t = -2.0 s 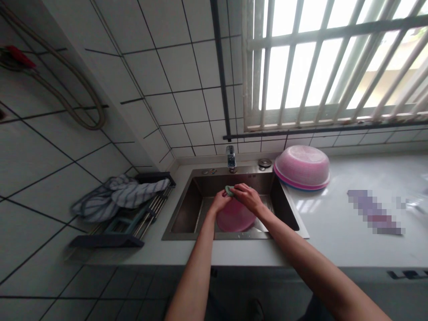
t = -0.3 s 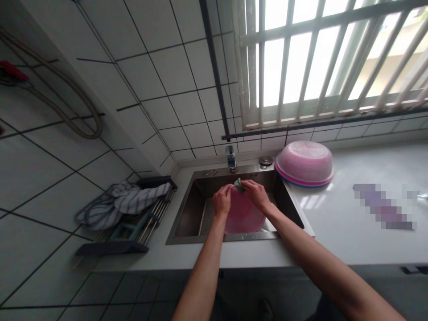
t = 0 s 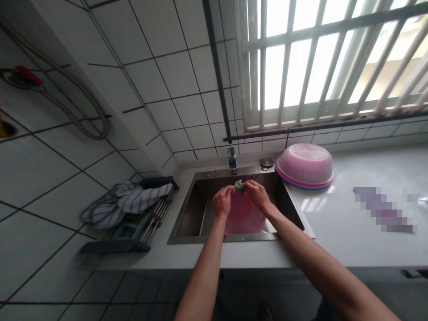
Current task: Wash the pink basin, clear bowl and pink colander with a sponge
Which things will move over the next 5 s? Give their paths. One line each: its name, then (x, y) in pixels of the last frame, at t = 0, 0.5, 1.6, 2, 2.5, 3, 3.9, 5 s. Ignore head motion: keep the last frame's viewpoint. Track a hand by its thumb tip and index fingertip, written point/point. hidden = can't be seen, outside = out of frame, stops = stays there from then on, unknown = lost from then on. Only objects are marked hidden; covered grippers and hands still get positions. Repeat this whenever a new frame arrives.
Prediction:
green sponge: (239, 186) (239, 185) (250, 190) (243, 192) (243, 188) (240, 192) (244, 189) (241, 192)
right hand: (245, 189)/(240, 186) (248, 188)/(243, 185) (254, 187)/(249, 184) (248, 189)/(242, 185) (251, 188)/(246, 184) (247, 188)/(242, 184) (249, 187)/(245, 182) (245, 191)/(239, 187)

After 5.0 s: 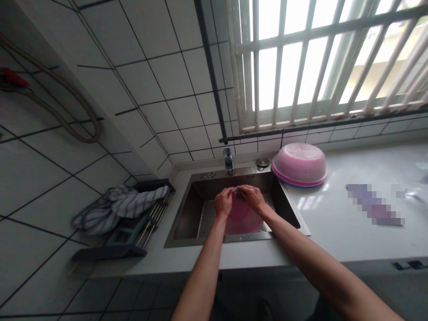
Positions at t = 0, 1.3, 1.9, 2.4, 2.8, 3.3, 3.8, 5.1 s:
pink plastic basin: (243, 214) (239, 202) (243, 212) (244, 213) (243, 214) (238, 210) (240, 211) (243, 215)
green sponge: (239, 193) (249, 185) (241, 192) (240, 195) (236, 195) (243, 191) (244, 189) (237, 190)
left hand: (233, 191)/(235, 189) (221, 190)/(220, 187) (232, 192)/(235, 187) (233, 193)/(235, 189) (231, 193)/(233, 190) (222, 191)/(223, 188) (225, 192)/(226, 188) (233, 192)/(235, 189)
right hand: (242, 191)/(236, 188) (255, 184)/(252, 180) (244, 191)/(240, 188) (243, 192)/(239, 189) (242, 193)/(237, 190) (248, 188)/(244, 186) (245, 189)/(243, 188) (240, 192)/(235, 189)

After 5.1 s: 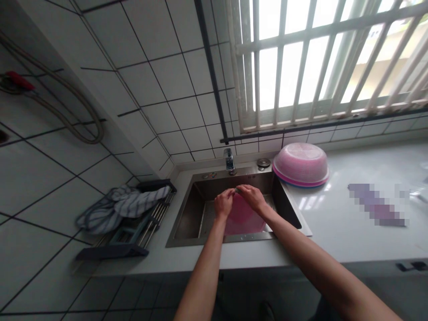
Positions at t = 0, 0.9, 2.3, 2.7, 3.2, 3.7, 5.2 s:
pink plastic basin: (244, 215) (240, 209) (242, 213) (240, 207) (237, 203) (242, 210) (244, 214)
green sponge: (237, 190) (243, 186) (237, 188) (250, 184) (253, 189) (246, 184) (237, 190)
left hand: (233, 192)/(236, 189) (225, 191)/(226, 188) (231, 193)/(236, 189) (224, 193)/(228, 186) (217, 194)/(220, 186) (227, 194)/(233, 188) (231, 196)/(236, 192)
right hand: (241, 192)/(235, 189) (245, 189)/(244, 186) (242, 191)/(238, 187) (248, 188)/(246, 185) (251, 188)/(251, 187) (247, 190)/(243, 186) (242, 192)/(237, 189)

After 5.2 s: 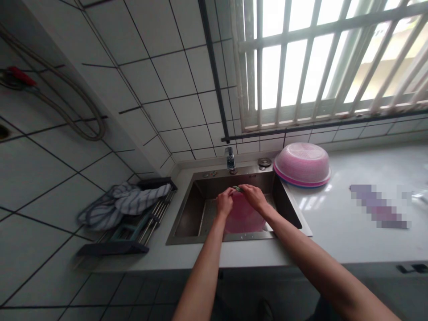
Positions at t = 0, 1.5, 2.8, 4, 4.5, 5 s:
pink plastic basin: (244, 213) (240, 205) (237, 199) (234, 203) (239, 206) (243, 214)
green sponge: (237, 189) (251, 187) (256, 188) (259, 185) (247, 187) (236, 195)
left hand: (231, 194)/(237, 191) (223, 194)/(228, 186) (218, 192)/(220, 188) (214, 196)/(216, 190) (218, 195)/(221, 189) (232, 195)/(238, 193)
right hand: (243, 191)/(237, 188) (250, 188)/(248, 184) (253, 186)/(253, 185) (264, 174)/(261, 177) (250, 187)/(250, 181) (241, 194)/(233, 190)

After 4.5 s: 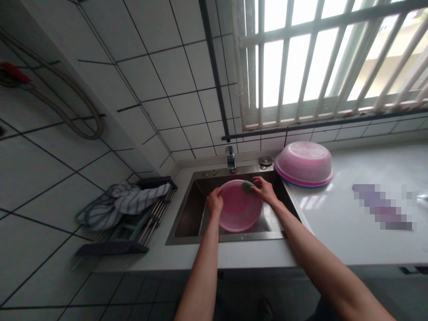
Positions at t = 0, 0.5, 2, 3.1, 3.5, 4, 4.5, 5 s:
pink plastic basin: (239, 206) (244, 215) (240, 203) (241, 205) (243, 215) (239, 200) (245, 215) (239, 200)
green sponge: (248, 187) (237, 195) (252, 186) (250, 187) (236, 196) (251, 182) (239, 196) (253, 185)
left hand: (219, 195)/(222, 189) (233, 195)/(238, 193) (221, 194)/(223, 187) (222, 195)/(226, 188) (234, 196)/(238, 196) (218, 192)/(219, 187) (233, 196)/(238, 195) (219, 193)/(221, 188)
right hand: (250, 187)/(251, 181) (242, 194)/(234, 190) (255, 188)/(251, 182) (254, 186)/(251, 182) (242, 195)/(235, 193) (256, 184)/(254, 181) (244, 194)/(238, 192) (256, 187)/(256, 185)

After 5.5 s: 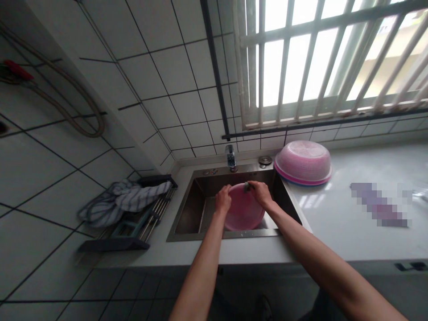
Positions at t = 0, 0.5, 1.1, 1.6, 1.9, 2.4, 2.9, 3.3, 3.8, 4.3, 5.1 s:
green sponge: (247, 186) (250, 185) (241, 188) (249, 185) (246, 186) (242, 188) (241, 188) (246, 187) (248, 186) (245, 183) (236, 191)
right hand: (251, 188)/(246, 183) (252, 185)/(250, 181) (245, 188)/(241, 186) (252, 186)/(249, 182) (249, 186)/(245, 182) (246, 186)/(241, 184) (245, 188)/(239, 186) (250, 186)/(246, 186) (251, 185)/(251, 185) (244, 188)/(246, 187) (240, 192)/(233, 189)

